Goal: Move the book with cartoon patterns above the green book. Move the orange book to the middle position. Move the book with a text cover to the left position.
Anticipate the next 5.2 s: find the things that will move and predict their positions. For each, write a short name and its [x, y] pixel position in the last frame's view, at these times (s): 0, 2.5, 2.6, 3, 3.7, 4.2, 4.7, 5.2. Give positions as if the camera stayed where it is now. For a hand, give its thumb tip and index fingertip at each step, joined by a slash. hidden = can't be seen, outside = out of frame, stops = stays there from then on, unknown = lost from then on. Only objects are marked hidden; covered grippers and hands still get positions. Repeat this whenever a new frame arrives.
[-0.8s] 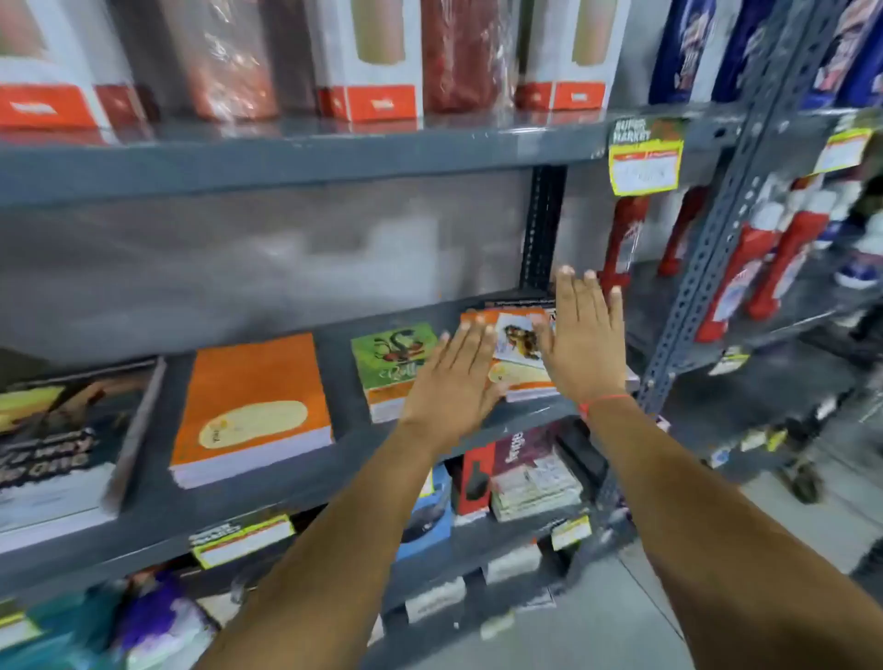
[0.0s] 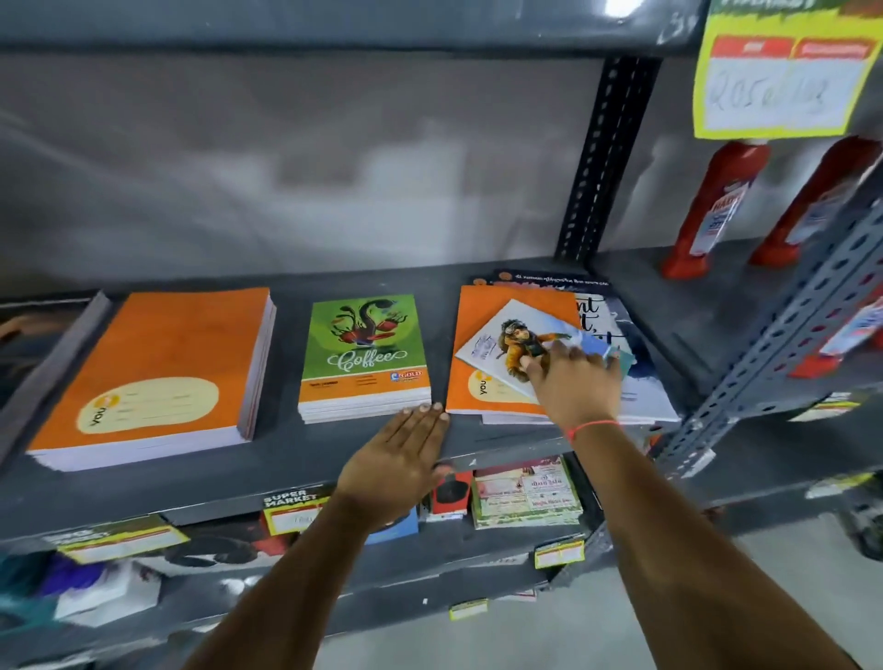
small book with cartoon monkey cover: [535, 348] [358, 359] stops
orange notebook with oval label: [494, 352] hidden [522, 348] [541, 337] [184, 345] [152, 374] [160, 380] [160, 380]
"Present is a gift" text-cover book: [607, 332] [607, 332] [607, 332] [607, 332] [607, 332] [607, 332] [607, 332] [559, 345]
left hand: [451, 460]/[435, 420] [372, 477]/[359, 490] [416, 470]/[410, 485] [479, 380]/[479, 388] [86, 405]/[85, 397] [22, 430]/[30, 427] [417, 401]/[423, 406] [516, 392]/[501, 376]

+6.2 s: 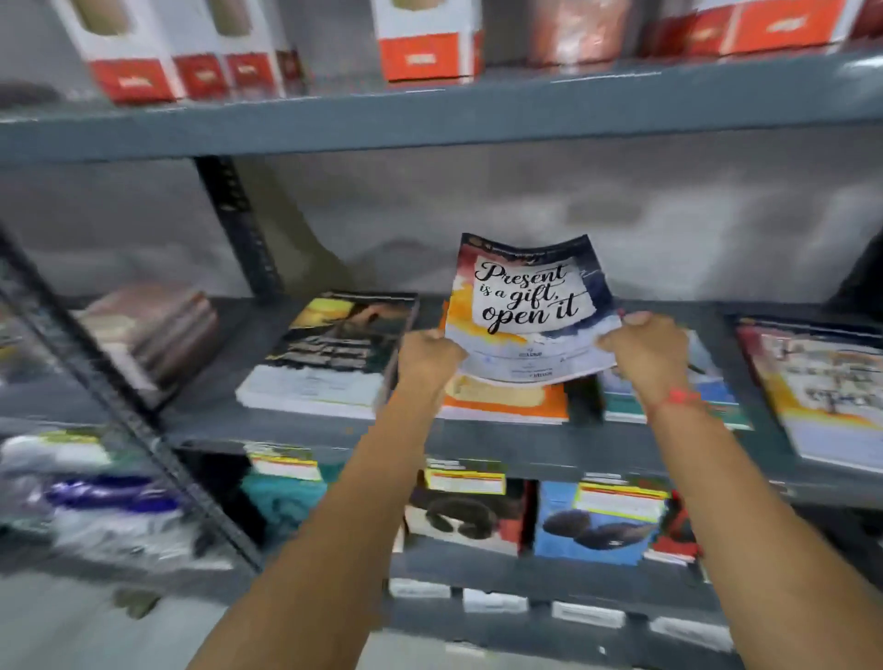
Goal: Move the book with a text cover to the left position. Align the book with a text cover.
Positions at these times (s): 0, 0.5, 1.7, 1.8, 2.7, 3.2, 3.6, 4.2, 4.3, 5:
"Present is a gift" text-cover book: [530, 307] [346, 331] [327, 345] [327, 345] [327, 345] [327, 345] [327, 345] hidden hidden hidden
"Present is a gift" text-cover book: [822, 388] [822, 388] [822, 388] [822, 388] [865, 402] [812, 334] [480, 291] [316, 350] stops
left hand: [462, 356]/[463, 343] [245, 377]/[244, 377] [737, 384]/[732, 397] [808, 425]/[808, 448] [794, 439]/[793, 430] [720, 378]/[755, 368] [386, 352]/[408, 342] [230, 388]/[243, 387] [236, 388]/[244, 387] [232, 411]/[232, 381]
right hand: [596, 343]/[603, 347] [356, 366]/[367, 359] [805, 371]/[816, 373] outside outside outside [552, 343]/[548, 338] [356, 395]/[355, 397] [361, 398]/[366, 405] [340, 424]/[373, 383]

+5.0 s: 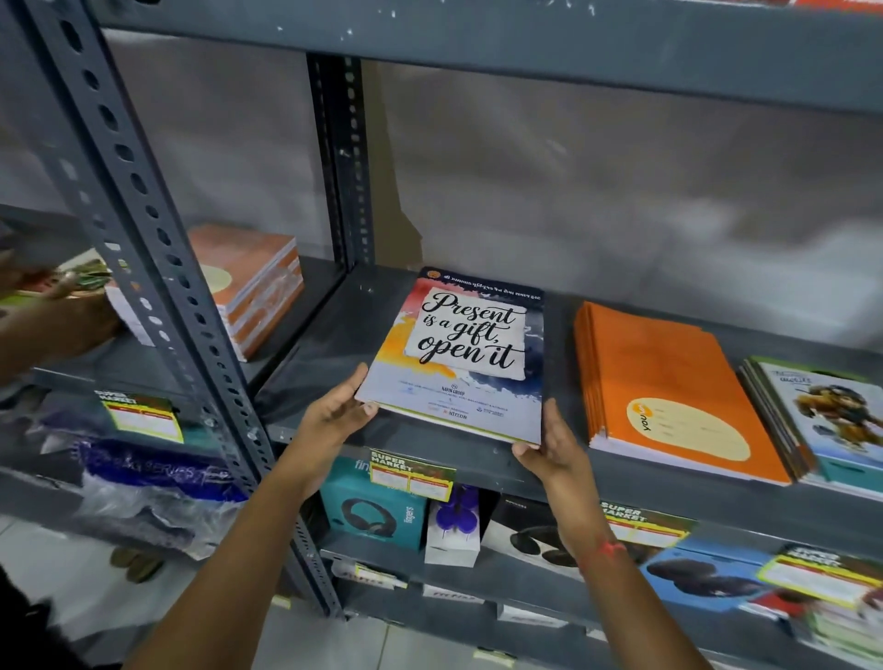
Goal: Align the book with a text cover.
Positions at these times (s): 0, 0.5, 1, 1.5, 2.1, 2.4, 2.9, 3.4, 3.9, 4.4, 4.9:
"Present is a gift" text-cover book: [464, 352] [464, 348] [464, 344] [464, 341] [465, 336] stops
left hand: [375, 410]/[366, 370] [373, 402]/[369, 368] [371, 402]/[367, 367] [374, 394]/[370, 362] [374, 390]/[367, 366] [373, 388]/[366, 367] [372, 387]/[366, 366] [369, 391]/[365, 367] [372, 385]/[378, 367] [379, 392]/[382, 371] [379, 390]/[378, 371]
right hand: [511, 446]/[541, 399] [513, 446]/[536, 399] [514, 444]/[536, 399] [513, 433]/[539, 392] [514, 428]/[535, 395] [515, 424]/[536, 395] [516, 427]/[536, 395] [518, 429]/[537, 395] [517, 424]/[542, 391] [528, 417]/[550, 384] [530, 414]/[547, 387]

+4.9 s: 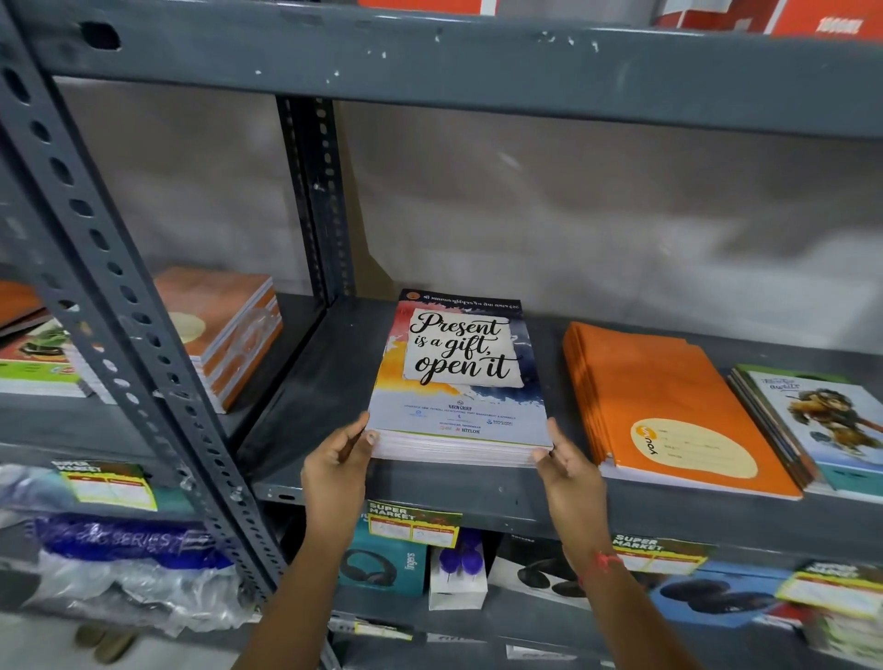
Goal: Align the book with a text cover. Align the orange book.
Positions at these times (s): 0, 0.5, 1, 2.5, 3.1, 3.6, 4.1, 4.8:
left hand: [373, 434]/[369, 414] [372, 434]/[366, 412] [371, 435]/[365, 409] [634, 471]/[615, 430] [618, 461]/[600, 430] [617, 456]/[600, 430] [611, 460]/[598, 433] [726, 465]/[662, 421]
right hand: [533, 447]/[547, 415] [536, 444]/[550, 415] [535, 446]/[548, 414] [759, 496]/[756, 441] [753, 487]/[753, 443] [752, 479]/[751, 443] [757, 476]/[757, 442] [811, 486]/[804, 448]

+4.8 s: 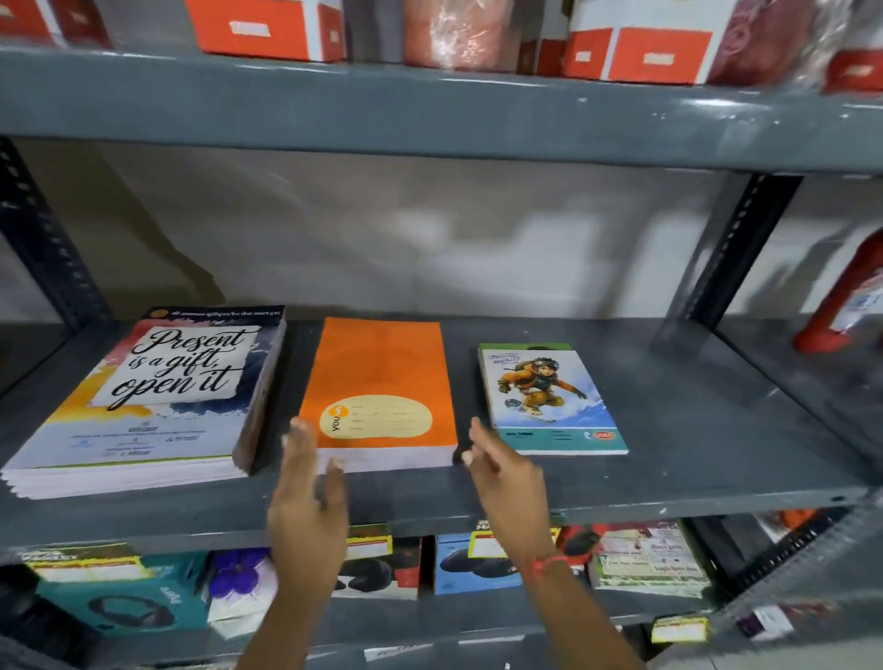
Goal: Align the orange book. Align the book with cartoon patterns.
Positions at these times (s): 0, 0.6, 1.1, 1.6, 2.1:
left hand: [340, 449]/[305, 414] [526, 450]/[500, 414] [512, 447]/[497, 415] [507, 443]/[494, 421] [508, 440]/[495, 421]
right hand: [468, 452]/[473, 417] [604, 455]/[612, 403] [607, 449]/[608, 410] [607, 446]/[606, 414] [612, 441]/[611, 416]

